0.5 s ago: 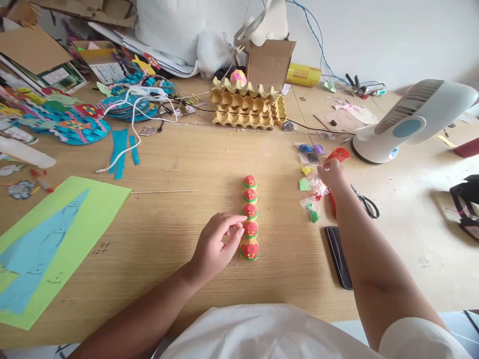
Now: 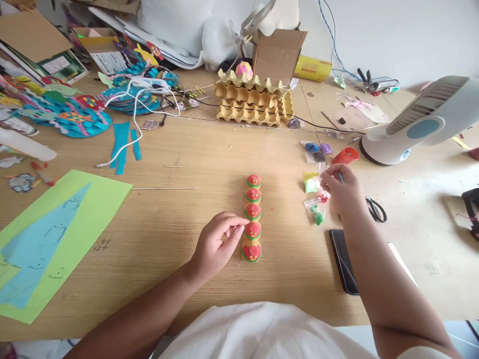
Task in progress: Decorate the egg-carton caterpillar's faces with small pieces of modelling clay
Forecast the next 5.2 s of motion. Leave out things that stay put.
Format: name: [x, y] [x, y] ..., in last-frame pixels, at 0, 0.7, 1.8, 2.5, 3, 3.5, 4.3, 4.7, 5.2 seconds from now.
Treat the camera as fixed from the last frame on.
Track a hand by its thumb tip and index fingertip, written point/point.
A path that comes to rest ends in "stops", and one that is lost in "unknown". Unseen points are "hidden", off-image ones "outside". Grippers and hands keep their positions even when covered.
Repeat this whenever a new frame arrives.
small plastic bag of yellow clay: [303, 185] [282, 217] [267, 242] [258, 240] [260, 250] [262, 245] [273, 265] [271, 259] [271, 270]
blue plastic sculpting tool: hidden [309, 237] [288, 265] [287, 263] [289, 275] [301, 268] [290, 256] [283, 250] [279, 257]
left hand: [240, 227]/[248, 224] [255, 241]/[267, 239] [266, 263]/[271, 261] [258, 253]/[264, 259] [261, 264]/[267, 269] [261, 259]/[265, 263] [261, 260]/[263, 263] [259, 262]/[262, 263] [264, 275]/[275, 268]

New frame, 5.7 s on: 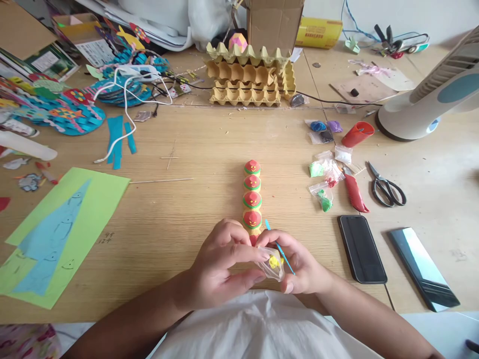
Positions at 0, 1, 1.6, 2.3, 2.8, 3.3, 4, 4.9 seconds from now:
small plastic bag of yellow clay: [272, 263] [262, 250] [268, 257] [266, 263] [267, 263] [267, 259] [268, 265] [267, 275]
blue plastic sculpting tool: [279, 247] [295, 259] [297, 259] [293, 263] [294, 263] [295, 258] [294, 259] [292, 271]
left hand: [262, 267]/[268, 261] [260, 250]/[266, 250] [258, 248]/[263, 248] [257, 250]/[265, 251] [261, 253]/[263, 254] [257, 249]/[263, 253] [260, 257]/[260, 257] [262, 277]/[252, 271]
right hand: [285, 303]/[259, 250] [272, 256]/[269, 257] [274, 251]/[270, 251] [271, 255]/[267, 256] [274, 256]/[268, 258] [275, 255]/[270, 259] [272, 257]/[268, 259] [274, 272]/[264, 274]

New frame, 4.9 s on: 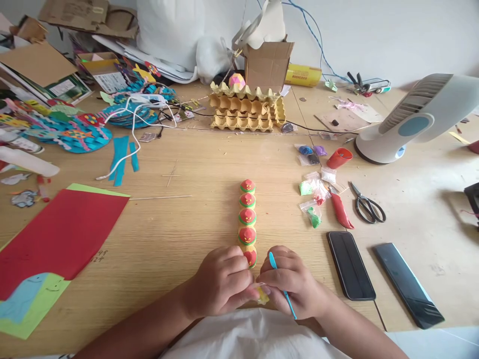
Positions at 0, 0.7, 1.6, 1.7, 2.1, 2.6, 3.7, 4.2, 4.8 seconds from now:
small plastic bag of yellow clay: [261, 293] [262, 288] [301, 213] [300, 210] stops
small clear bag of orange clay: [315, 181] [315, 181] [315, 181] [315, 181] [315, 181] [316, 183] [250, 240] [258, 245] [259, 242]
blue plastic sculpting tool: [283, 285] [288, 274] [321, 208] [317, 207] [324, 196] [331, 186] [285, 245] [284, 249] [285, 243]
left hand: [256, 292]/[246, 287] [246, 280]/[239, 290] [244, 269]/[235, 282] [244, 267]/[235, 282] [244, 265]/[234, 280] [243, 264]/[234, 279] [233, 239]/[236, 242] [242, 246]/[244, 249] [246, 250]/[247, 255]
right hand: [267, 286]/[258, 288] [270, 282]/[264, 280] [304, 202]/[304, 205] [303, 201]/[304, 201] [329, 188]/[330, 186] [318, 189]/[326, 188] [267, 243]/[267, 245] [265, 249]/[265, 249] [269, 242]/[271, 249]

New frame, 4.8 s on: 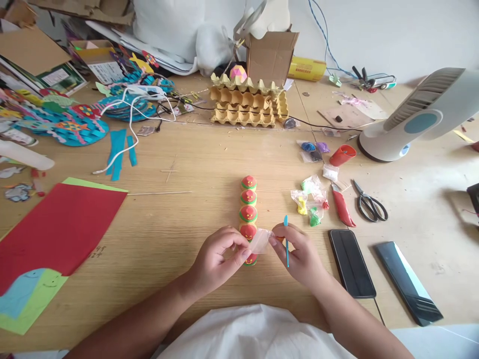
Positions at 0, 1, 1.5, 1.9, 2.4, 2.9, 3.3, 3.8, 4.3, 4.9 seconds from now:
small clear bag of orange clay: [262, 240] [315, 198] [314, 201] [311, 206] [259, 239] [258, 243] [258, 244] [263, 238] [272, 241] [265, 241]
blue plastic sculpting tool: [287, 241] [335, 199] [337, 200] [335, 206] [289, 242] [287, 244] [287, 245] [297, 242] [284, 262] [279, 267]
left hand: [247, 248]/[248, 253] [127, 270]/[207, 231] unknown
right hand: [271, 240]/[272, 247] [327, 198]/[326, 205] [328, 198]/[327, 204] [323, 203]/[321, 207] [272, 234]/[270, 241] [271, 236]/[268, 243] [271, 238]/[268, 244] [275, 242]/[278, 228] [260, 275]/[272, 266] [265, 256]/[274, 273]

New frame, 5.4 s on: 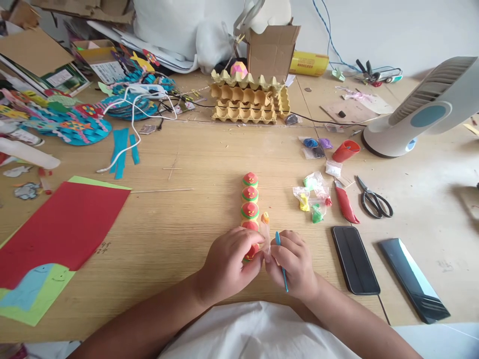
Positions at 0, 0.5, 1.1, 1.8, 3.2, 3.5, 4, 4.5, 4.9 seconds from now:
small clear bag of orange clay: [265, 233] [258, 233] [266, 238] [263, 233] [257, 242] [258, 240] [257, 240] [260, 243] [271, 220]
blue plastic sculpting tool: [282, 261] [284, 260] [284, 266] [294, 236] [287, 241] [288, 241] [283, 243] [281, 247] [299, 231]
left hand: [259, 249]/[263, 245] [254, 247]/[261, 257] [260, 244]/[269, 241] [256, 236]/[264, 229] [260, 239]/[264, 248] [262, 240]/[265, 239] [258, 237]/[263, 242] [256, 237]/[261, 246] [243, 223]/[249, 226]
right hand: [270, 251]/[273, 264] [272, 248]/[277, 265] [269, 255]/[269, 261] [277, 229]/[271, 234] [270, 235]/[269, 243] [268, 236]/[268, 244] [265, 240]/[261, 232] [259, 248]/[259, 243] [279, 225]/[281, 226]

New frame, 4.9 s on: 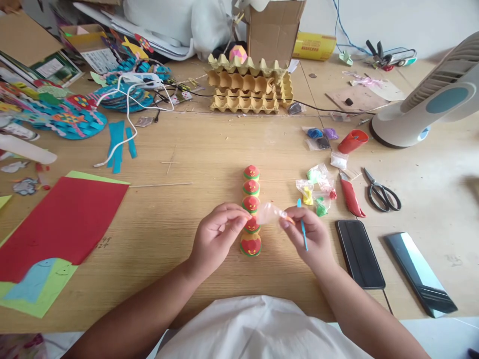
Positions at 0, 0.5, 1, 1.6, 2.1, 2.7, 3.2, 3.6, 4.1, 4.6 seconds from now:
small clear bag of orange clay: [273, 214] [286, 198] stops
blue plastic sculpting tool: [303, 225] [311, 208] [291, 243] [301, 240] [294, 239] [289, 246] [289, 245] [290, 243] [292, 237] [292, 239]
tiny piece of orange clay: [249, 216] [253, 212] [267, 236] [269, 226] [268, 232] [269, 242] [266, 241] [268, 238] [265, 220] [269, 226]
left hand: [244, 218]/[251, 221] [234, 210]/[251, 215] [244, 224]/[273, 235] [237, 223]/[270, 226] [265, 246]/[271, 234] [264, 246]/[271, 243] [262, 246]/[269, 243] [260, 244]/[273, 237] [254, 240]/[271, 221] [255, 241]/[273, 227]
right hand: [282, 220]/[283, 220] [295, 204]/[292, 197] [270, 238]/[267, 233] [280, 233]/[280, 236] [278, 232]/[274, 247] [267, 244]/[266, 251] [267, 247]/[267, 248] [268, 243]/[268, 248] [272, 234]/[270, 240] [276, 232]/[275, 247]

